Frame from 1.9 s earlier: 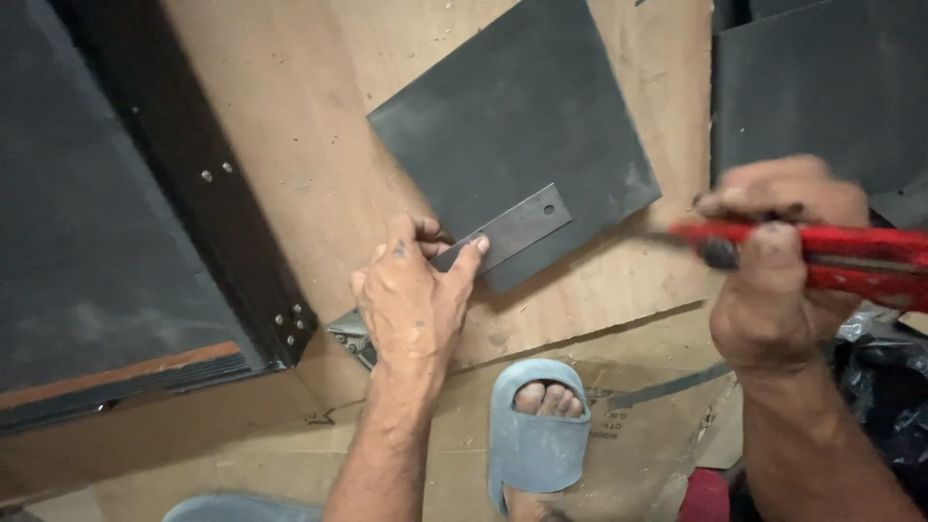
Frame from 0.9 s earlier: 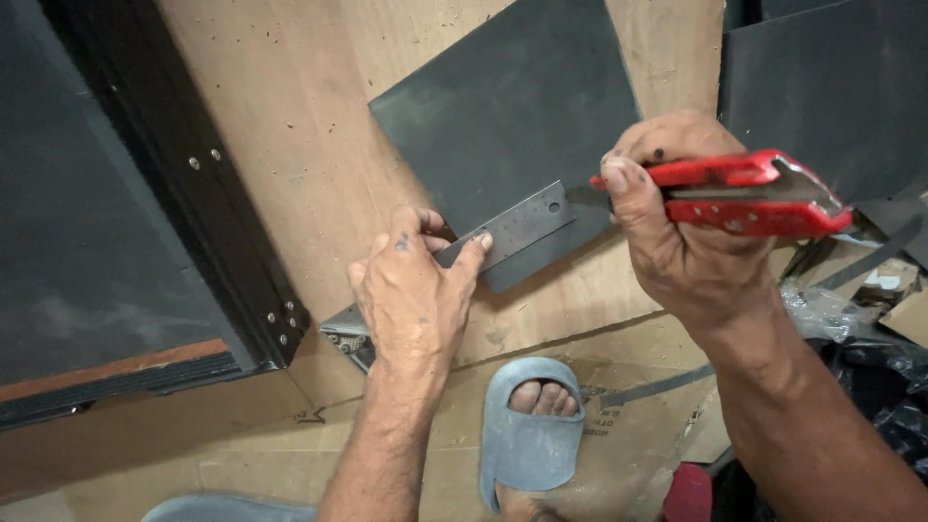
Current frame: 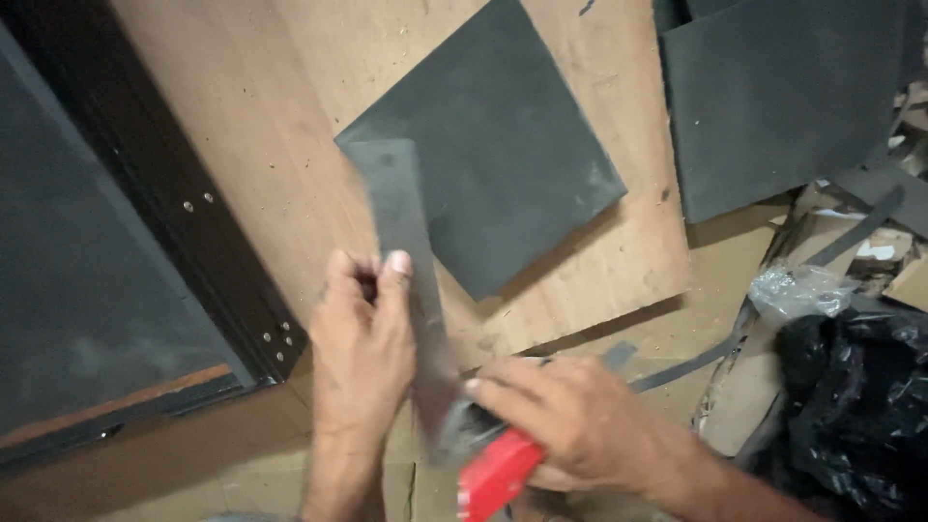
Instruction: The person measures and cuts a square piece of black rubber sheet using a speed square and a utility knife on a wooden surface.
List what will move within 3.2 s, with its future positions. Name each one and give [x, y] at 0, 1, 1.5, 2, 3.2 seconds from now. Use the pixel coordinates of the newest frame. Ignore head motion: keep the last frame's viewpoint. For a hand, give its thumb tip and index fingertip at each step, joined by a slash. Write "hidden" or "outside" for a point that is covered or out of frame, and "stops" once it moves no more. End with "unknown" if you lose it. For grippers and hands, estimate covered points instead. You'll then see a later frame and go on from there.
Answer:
red utility knife: [508, 457] [598, 208] stops
metal try square: [413, 290] [459, 174] [478, 190] [469, 157] [471, 142]
black rubber sheet: [481, 146] [487, 154] [486, 155] [478, 118] [485, 121]
left hand: [396, 256]/[387, 289] [514, 314]/[513, 252] [541, 303]/[544, 260] [490, 309]/[511, 231] [480, 306]/[518, 224]
right hand: [477, 462]/[470, 386] [572, 239]/[591, 176] [572, 233]/[588, 170] [570, 225]/[580, 172] [572, 216]/[580, 164]

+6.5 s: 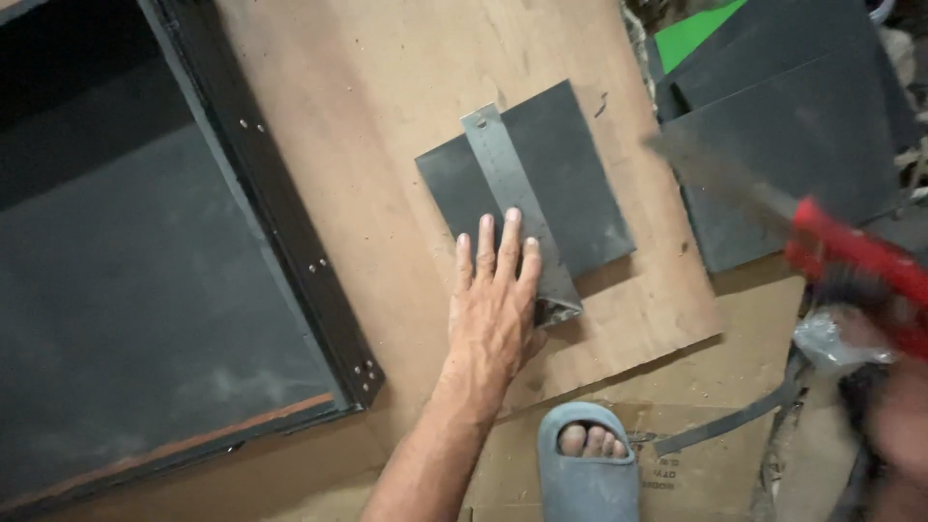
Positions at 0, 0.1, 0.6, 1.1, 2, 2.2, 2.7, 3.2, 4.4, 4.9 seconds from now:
red utility knife: [826, 244] [824, 222] [622, 200] [538, 175] [529, 162] [532, 170] [541, 192] [559, 232] [596, 325] [614, 359]
left hand: [536, 337]/[532, 242] [539, 338]/[533, 240] [541, 341]/[532, 233] [540, 339]/[528, 228] stops
right hand: [913, 294]/[881, 291] [865, 278]/[877, 264] [629, 267]/[641, 209] [572, 250]/[553, 192] [566, 237]/[540, 179] [570, 248]/[545, 189] [576, 270]/[555, 213] [592, 308]/[570, 253] [632, 391]/[613, 350] [650, 432]/[635, 385]

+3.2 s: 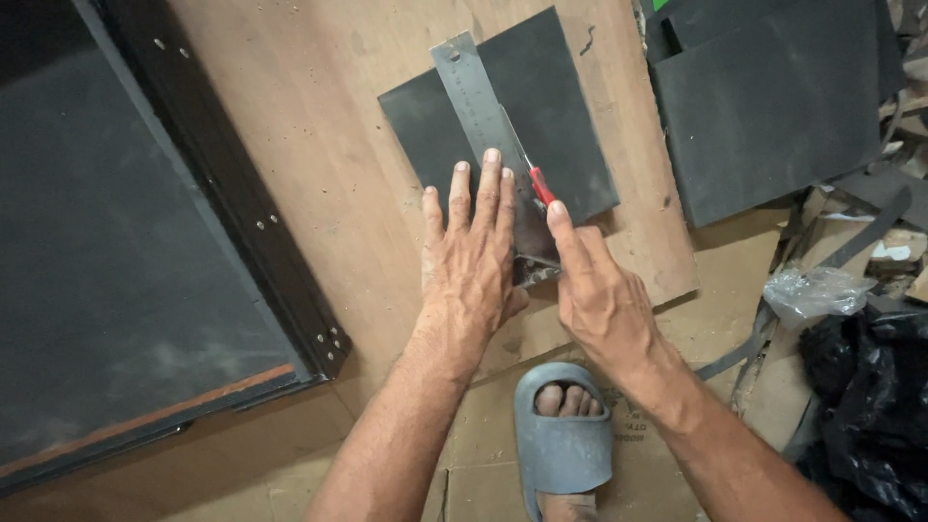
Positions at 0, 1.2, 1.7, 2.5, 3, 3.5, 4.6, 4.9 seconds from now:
red utility knife: [539, 184] [575, 285] [592, 318] [500, 93] [504, 102] [514, 130] [569, 271] [586, 305]
right hand: [573, 267]/[552, 208] [610, 350]/[593, 310] [626, 390]/[613, 344] [541, 181]/[515, 116] [548, 189]/[518, 119] [555, 219]/[531, 154] [606, 347]/[585, 295] [628, 379]/[605, 328]

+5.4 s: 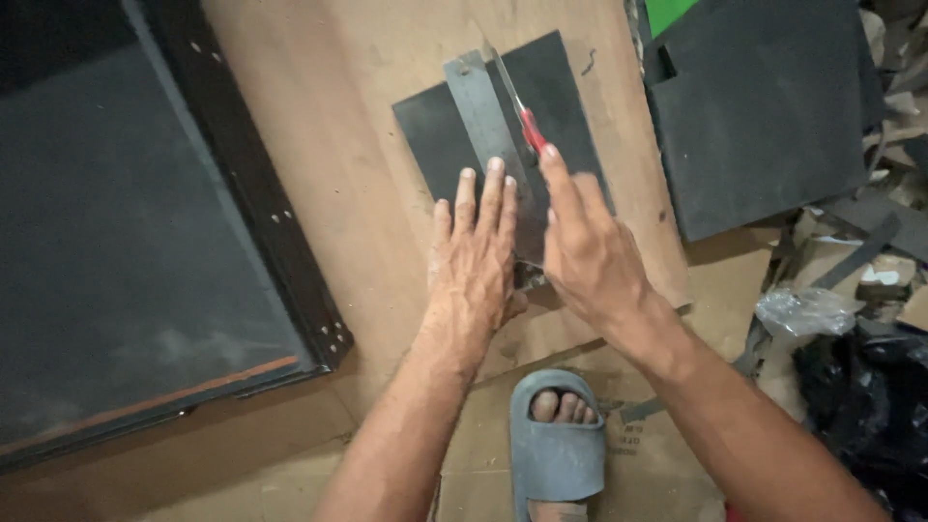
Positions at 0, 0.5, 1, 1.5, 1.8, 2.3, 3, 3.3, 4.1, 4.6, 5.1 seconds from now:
red utility knife: [531, 130] [506, 101] [509, 99] [511, 117] [520, 138] [539, 191] [583, 307] [595, 269] [504, 106] [513, 126] [540, 195]
right hand: [565, 219]/[547, 155] [543, 182]/[518, 121] [544, 184]/[520, 118] [549, 203]/[524, 134] [559, 224]/[532, 156] [575, 274]/[550, 211] [620, 386]/[599, 330] [624, 343]/[625, 321] [542, 189]/[518, 126] [552, 208]/[522, 144] [578, 279]/[551, 219]

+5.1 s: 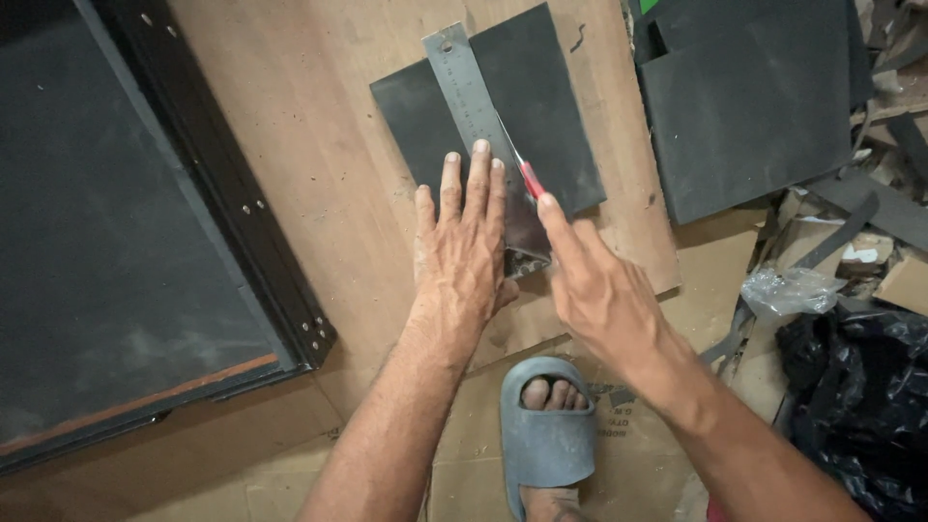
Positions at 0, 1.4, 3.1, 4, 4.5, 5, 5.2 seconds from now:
red utility knife: [531, 180] [791, 68] [762, 355] [437, 43] [560, 114] [568, 210] [601, 248]
metal try square: [487, 151] [490, 157] [683, 370] [404, 282] [371, 262] [411, 250] [467, 244]
black rubber sheet: [489, 132] [489, 132] [489, 132] [434, 181] [467, 177] [480, 172] [480, 172]
black rubber offcut: hidden [683, 16] hidden [655, 10] stops
left hand: [512, 297]/[495, 169] [507, 294]/[498, 165] [666, 405]/[675, 385] [457, 378]/[437, 350] [435, 365]/[411, 336] [472, 342]/[456, 335] [531, 355]/[511, 325]
right hand: [571, 266]/[543, 205] [713, 117]/[734, 128] [714, 328]/[733, 308] [441, 124]/[437, 56] [523, 166]/[564, 159] [530, 252]/[528, 252] [542, 297]/[552, 294]

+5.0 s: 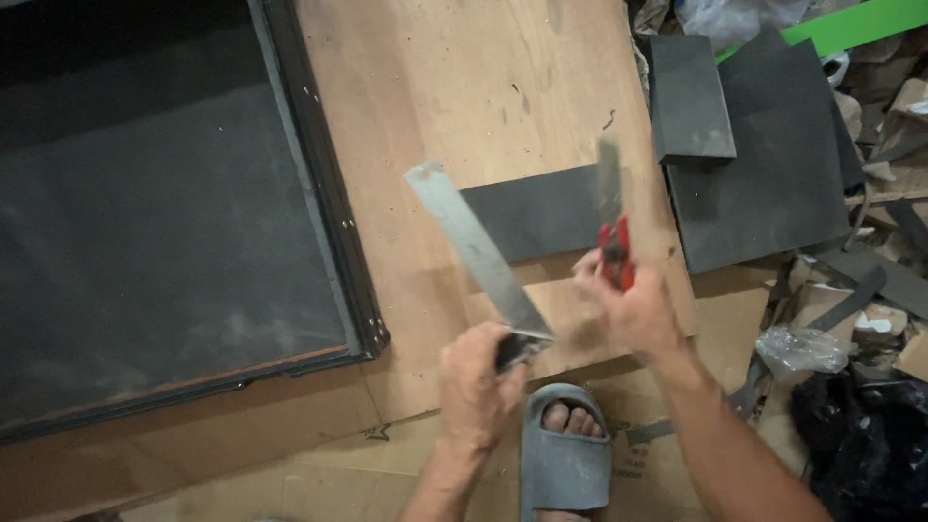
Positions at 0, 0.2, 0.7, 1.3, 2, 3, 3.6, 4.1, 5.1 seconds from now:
red utility knife: [615, 244] [642, 275] [691, 212] [643, 143] [629, 142] [646, 185] [679, 179] [691, 186] [636, 348]
metal try square: [484, 264] [528, 265] [585, 268] [569, 218] stops
left hand: [527, 346]/[515, 336] [575, 367]/[561, 335] [495, 258]/[479, 247] [477, 237]/[468, 231] stops
right hand: [581, 275]/[579, 276] [590, 313]/[598, 311] [655, 265]/[669, 244] [629, 191]/[623, 177] [620, 179]/[618, 156] [644, 209]/[658, 202] [653, 207]/[676, 204] [662, 213]/[695, 192] [610, 350]/[606, 339]

